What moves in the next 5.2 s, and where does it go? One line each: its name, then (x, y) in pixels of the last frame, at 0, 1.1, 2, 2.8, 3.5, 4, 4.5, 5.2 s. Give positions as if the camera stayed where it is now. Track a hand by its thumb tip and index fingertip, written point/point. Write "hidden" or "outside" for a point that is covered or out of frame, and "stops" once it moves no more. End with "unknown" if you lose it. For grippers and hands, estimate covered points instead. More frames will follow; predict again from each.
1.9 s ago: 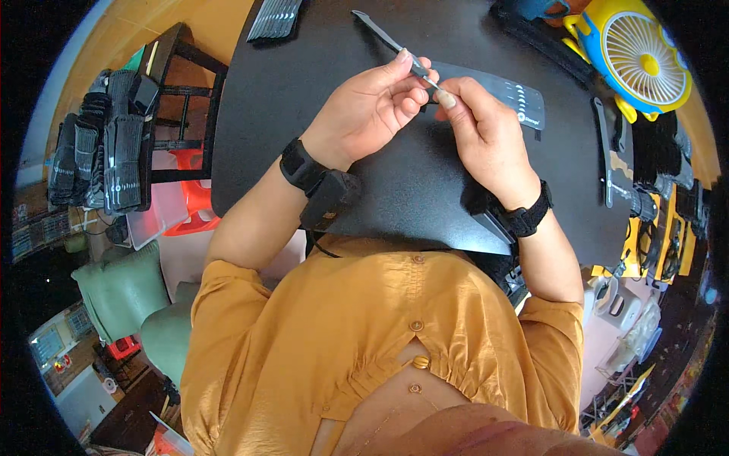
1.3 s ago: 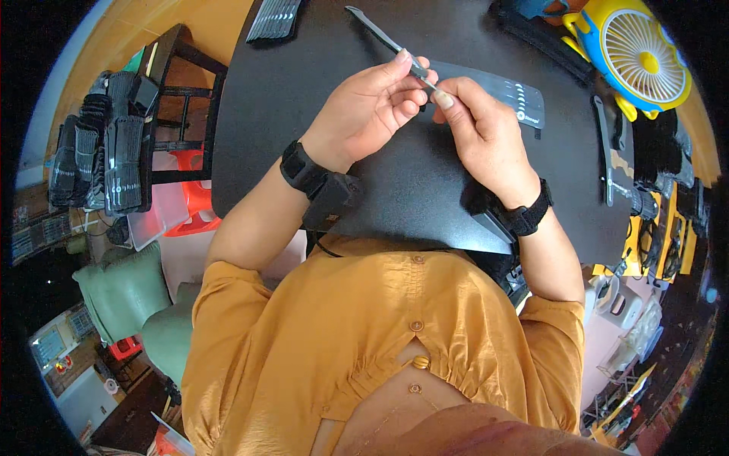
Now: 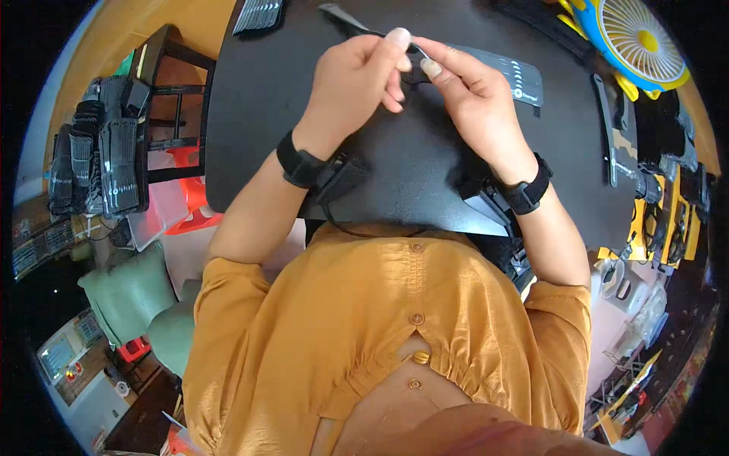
yellow-handled pick tool: (424, 56) (422, 57) (461, 106) (461, 118) (452, 120) (423, 79) (451, 114) (441, 54)
black hook-and-loop cable strap: (369, 32) (375, 23) (352, 30) (368, 31) (370, 28) (374, 30) stops
left hand: (406, 46)/(403, 63) (407, 44)/(407, 61) (396, 52)/(402, 40) (400, 63)/(413, 60) (403, 66)/(408, 60) (404, 67)/(410, 62) (405, 60)/(411, 48) (407, 39)/(399, 22)
right hand: (430, 67)/(415, 46) (427, 70)/(413, 43) (446, 67)/(417, 60) (438, 80)/(412, 94) (432, 85)/(416, 103) (429, 91)/(420, 102) (435, 81)/(424, 89) (443, 66)/(427, 43)

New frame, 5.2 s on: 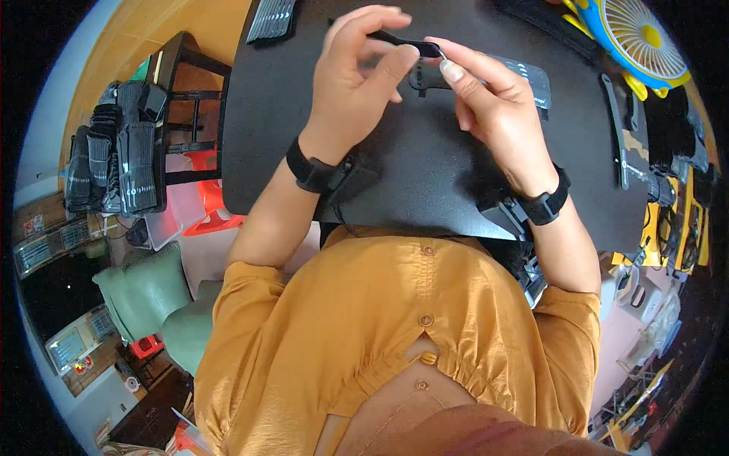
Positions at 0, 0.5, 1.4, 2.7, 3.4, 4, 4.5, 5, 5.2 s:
yellow-handled pick tool: (445, 59) (452, 105) (449, 62) (653, 120) (606, 160) (579, 120) (577, 121) (582, 119) (585, 119)
black hook-and-loop cable strap: (385, 36) (396, 31) (400, 28) (350, 78) (379, 40) stops
black hook-and-loop cable strap: hidden hidden (408, 37) (636, 43) (516, 138) (481, 94) stops
left hand: (410, 46)/(402, 30) (416, 55)/(411, 68) (410, 60)/(414, 73) (304, 137)/(297, 163) (440, 156)/(454, 145) (419, 85)/(409, 93) (421, 84)/(402, 95) (404, 77)/(380, 84) (357, 95)/(329, 81)
right hand: (448, 71)/(432, 49) (434, 76)/(419, 57) (435, 64)/(426, 46) unknown

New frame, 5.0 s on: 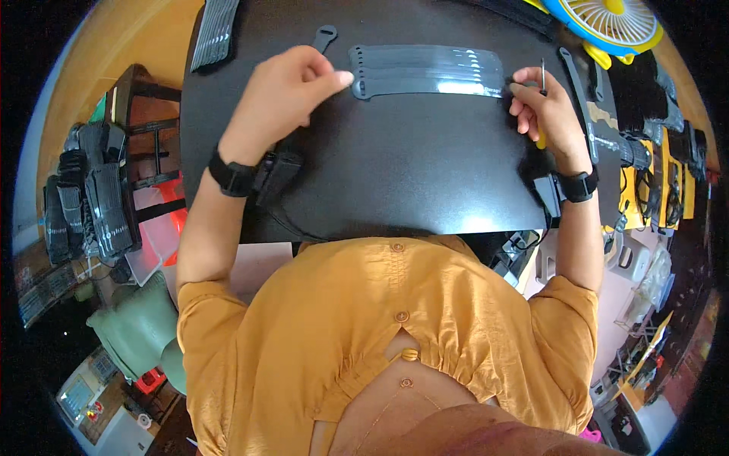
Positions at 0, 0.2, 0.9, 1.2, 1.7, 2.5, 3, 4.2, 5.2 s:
yellow-handled pick tool: (543, 97) (546, 98) (397, 76) (433, 65) (420, 83) (380, 62) (373, 73) stops
black hook-and-loop cable strap: (321, 44) (321, 44) (371, 58) (410, 42) (363, 38) (330, 25) (324, 39) (317, 39) (288, 51)
left hand: (348, 82)/(326, 92) (305, 107)/(276, 97) (370, 100)/(355, 101) (396, 86)/(419, 101) (364, 72)/(370, 85) (339, 51)/(371, 48) (333, 47)/(364, 51) (330, 48)/(359, 55) (337, 55)/(365, 65)
right hand: (514, 87)/(515, 84) (518, 86)/(515, 84) (362, 64)/(366, 78) (411, 26)/(400, 40) (392, 45)/(384, 58) (387, 71)/(385, 85) (379, 84)/(375, 78) (379, 89)/(373, 77) (376, 83)/(375, 87)

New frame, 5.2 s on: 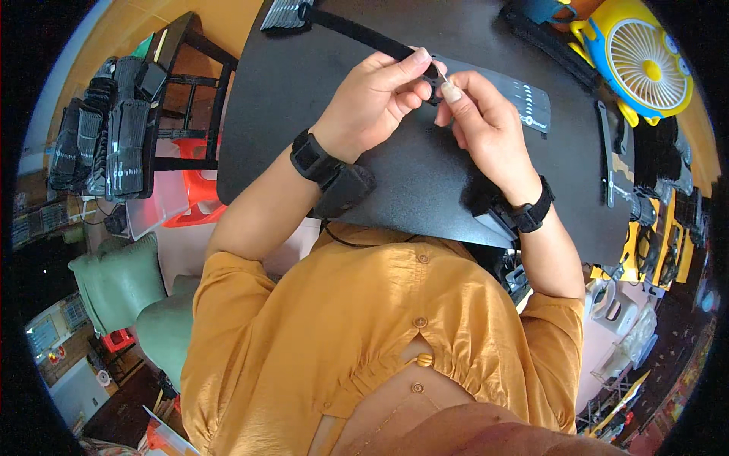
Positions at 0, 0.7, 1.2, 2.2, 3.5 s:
yellow-handled pick tool: (444, 80) (457, 121) (456, 127) (439, 92) (444, 78)
black hook-and-loop cable strap: (370, 39) (377, 40) (361, 34) (356, 29) (350, 32)
left hand: (419, 57)/(440, 73) (423, 60)/(440, 69) (425, 64)/(440, 71) (422, 73)/(429, 69) (431, 70)/(436, 73)
right hand: (447, 91)/(443, 95) (448, 89)/(433, 104) (446, 90)/(431, 108) (437, 103)/(436, 110) (465, 105)/(460, 94)

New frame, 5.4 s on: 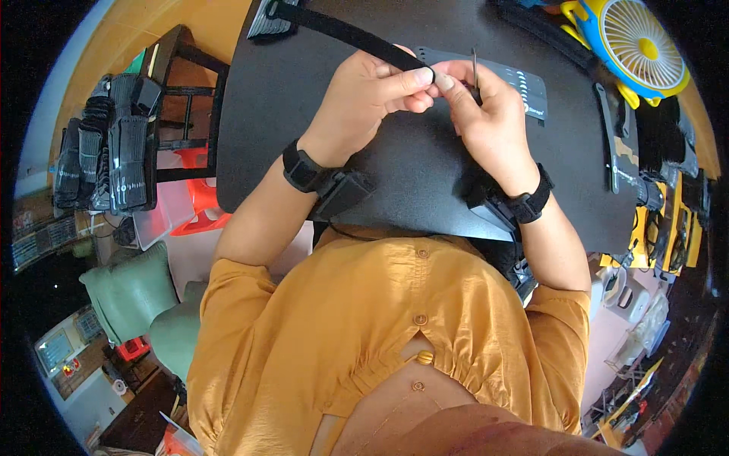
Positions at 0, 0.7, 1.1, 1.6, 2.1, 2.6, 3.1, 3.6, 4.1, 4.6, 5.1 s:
yellow-handled pick tool: (476, 87) (472, 92) (473, 84) (476, 93) (473, 84) (467, 90) (467, 84) (424, 71) (420, 71) (417, 74) (450, 119)
black hook-and-loop cable strap: (355, 35) (391, 30) (384, 35) (383, 34) (368, 45) (384, 48) (368, 55) (380, 32) (373, 30) (347, 54) (341, 59)
left hand: (425, 67)/(432, 75) (427, 81)/(419, 81) (422, 75)/(417, 80) (421, 70)/(422, 78) (427, 77)/(416, 76) (423, 84)/(417, 79) (422, 80)/(422, 82) (406, 66)/(410, 69) (408, 70)/(409, 71) (407, 72)/(404, 74) (404, 76)/(405, 79)
right hand: (442, 80)/(438, 74) (445, 82)/(441, 76) (438, 79)/(436, 72) (437, 77)/(431, 67) (439, 73)/(434, 67) (441, 78)/(435, 67) (437, 75)/(432, 68) (427, 81)/(425, 85) (428, 89)/(428, 85) (428, 88)/(413, 52) (423, 87)/(400, 71)

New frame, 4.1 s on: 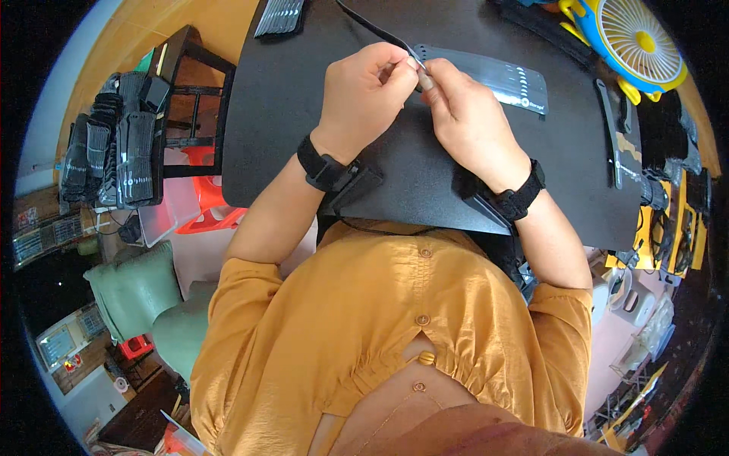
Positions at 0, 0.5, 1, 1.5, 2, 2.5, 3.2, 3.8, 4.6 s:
yellow-handled pick tool: (420, 67) (418, 70) (450, 114) (465, 79) (468, 77) (473, 81) (442, 112) (423, 82) (467, 85)
black hook-and-loop cable strap: (374, 28) (350, 52) (343, 57) (356, 51) (347, 53) (362, 21) (348, 17) (356, 22) (341, 11)
left hand: (409, 66)/(410, 68) (408, 69)/(405, 71) (405, 72)/(406, 76) (421, 82)/(418, 87) (423, 75)/(420, 68) (420, 59)/(433, 68) (397, 48)/(412, 60) (404, 61)/(411, 76) (383, 36)/(409, 43)
right hand: (428, 84)/(429, 81) (429, 84)/(413, 50) (423, 82)/(401, 68) (427, 70)/(424, 65) (436, 59)/(429, 71) (443, 60)/(435, 68) (429, 76)/(414, 97) (425, 93)/(424, 101) (428, 81)/(430, 80)

